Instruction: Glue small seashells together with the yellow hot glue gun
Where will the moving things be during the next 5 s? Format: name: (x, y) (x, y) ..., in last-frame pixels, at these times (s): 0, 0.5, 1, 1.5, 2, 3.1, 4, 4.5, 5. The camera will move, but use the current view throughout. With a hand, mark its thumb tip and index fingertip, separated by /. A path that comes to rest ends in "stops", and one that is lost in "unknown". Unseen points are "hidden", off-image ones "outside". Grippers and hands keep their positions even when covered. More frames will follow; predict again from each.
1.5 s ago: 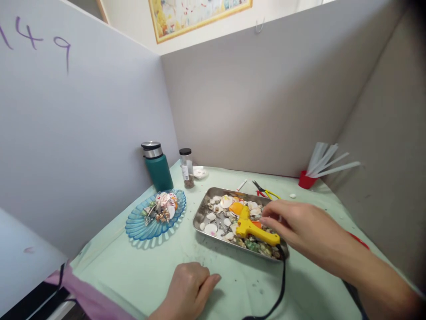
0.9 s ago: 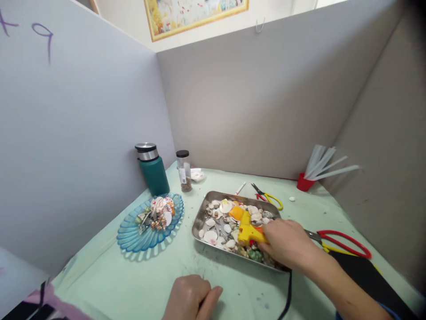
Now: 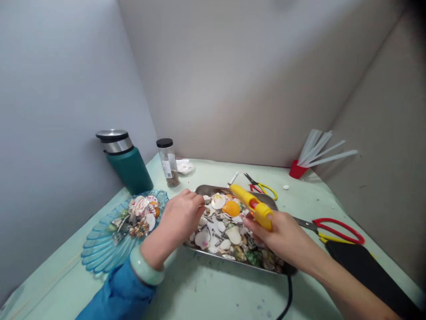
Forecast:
yellow hot glue gun: (255, 209) (271, 199) (268, 200) (268, 202) (267, 202) (274, 199) stops
left hand: (204, 206)/(202, 210) (210, 213)/(210, 217) (207, 216)/(207, 223) (205, 218)/(208, 222) (203, 222)/(204, 224) (197, 219)/(200, 223) (203, 215)/(206, 222) (205, 213)/(208, 217) (200, 203)/(205, 204)
right hand: (245, 216)/(258, 231) (256, 207)/(251, 215) (252, 207)/(247, 205) (251, 208)/(247, 206) (251, 208)/(247, 206) (255, 207)/(251, 202) stops

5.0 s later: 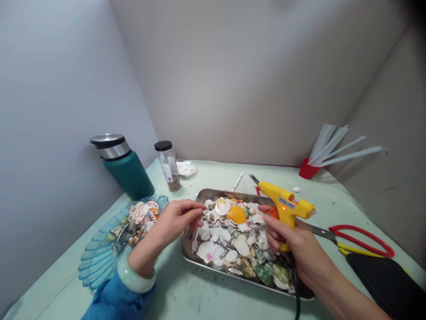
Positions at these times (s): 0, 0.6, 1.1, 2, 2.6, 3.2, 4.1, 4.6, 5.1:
yellow hot glue gun: (286, 207) (286, 206) (286, 207) (286, 207) (285, 208) (263, 220) (266, 222) (267, 216) (270, 207)
small metal hair clip: hidden hidden hidden hidden hidden (243, 241) (222, 248) (211, 252) (221, 245)
left hand: (202, 211)/(207, 212) (201, 211)/(203, 210) (198, 213)/(204, 216) (212, 234)/(214, 237) (225, 235)/(228, 240) (243, 243)/(244, 245) unknown
right hand: (264, 213)/(260, 207) (264, 212)/(259, 209) (265, 212)/(260, 208) (265, 214)/(260, 209) (264, 215)/(260, 209) (247, 234)/(243, 226) (246, 231)/(248, 231) (246, 227)/(251, 223) (250, 219)/(255, 219)

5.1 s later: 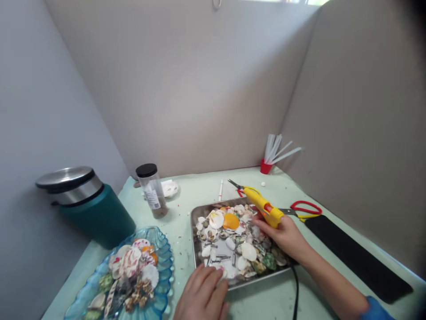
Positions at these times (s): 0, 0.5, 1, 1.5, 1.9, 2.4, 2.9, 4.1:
yellow hot glue gun: (264, 207) (274, 219) (265, 223) (261, 229) (274, 229) (274, 223) (280, 229) (267, 248)
small metal hair clip: (241, 255) (252, 242) (249, 242) (247, 245) (252, 250) (253, 246) (239, 240) (229, 228)
left hand: (221, 299)/(227, 284) (260, 253)/(247, 240) (254, 243)/(249, 242) (253, 244)/(248, 245) (257, 253)/(254, 236) (259, 248)/(253, 248) (243, 242)/(239, 244) (229, 228)/(225, 231)
right hand: (254, 222)/(255, 220) (261, 238)/(252, 222) (255, 240)/(251, 233) (250, 248)/(250, 241) (257, 248)/(250, 235) (259, 240)/(253, 225) (267, 244)/(260, 236) (268, 260)/(255, 247)

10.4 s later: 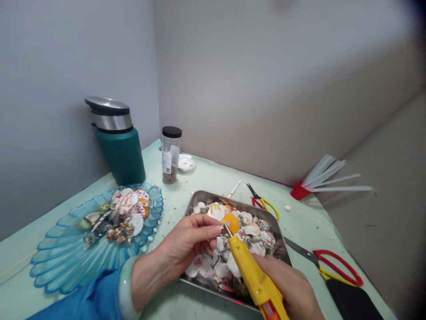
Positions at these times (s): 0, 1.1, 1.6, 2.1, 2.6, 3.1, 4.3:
yellow hot glue gun: (254, 277) (254, 278) (253, 278) (255, 276) (256, 273) (273, 267) (215, 270)
small metal hair clip: (224, 227) (224, 225) (224, 224) (224, 225) (223, 225) (220, 219) (217, 216)
left hand: (225, 228)/(221, 228) (225, 227)/(221, 227) (225, 228)/(221, 227) (224, 228)/(219, 226) (224, 226)/(220, 226) (220, 222)/(217, 221) (216, 218)/(214, 218)
right hand: (256, 288)/(248, 263) (259, 288)/(250, 263) (256, 289)/(248, 262) (257, 290)/(249, 261) (258, 288)/(252, 260) (263, 275)/(252, 256) (226, 243)/(223, 239)

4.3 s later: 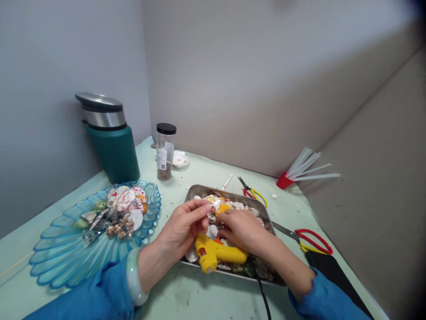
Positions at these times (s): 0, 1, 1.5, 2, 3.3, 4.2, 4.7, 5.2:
small metal hair clip: (214, 204) (218, 209) (220, 212) (220, 215) (221, 216) (221, 215) (222, 216) (218, 215)
small white seashell: hidden (227, 210) (226, 217) (226, 217) (227, 218) (224, 218) stops
left hand: (214, 205)/(212, 206) (215, 209)/(214, 211) (219, 212)/(217, 215) (219, 214)/(219, 216) (222, 217)/(222, 218) (226, 221)/(222, 219) (225, 218)/(223, 215) (225, 221)/(222, 214)
right hand: (222, 229)/(219, 227) (231, 214)/(227, 205) (231, 219)/(227, 214) (231, 219)/(227, 215) (231, 218)/(229, 211) (232, 220)/(227, 211) (231, 221)/(226, 221) (230, 222)/(223, 213)

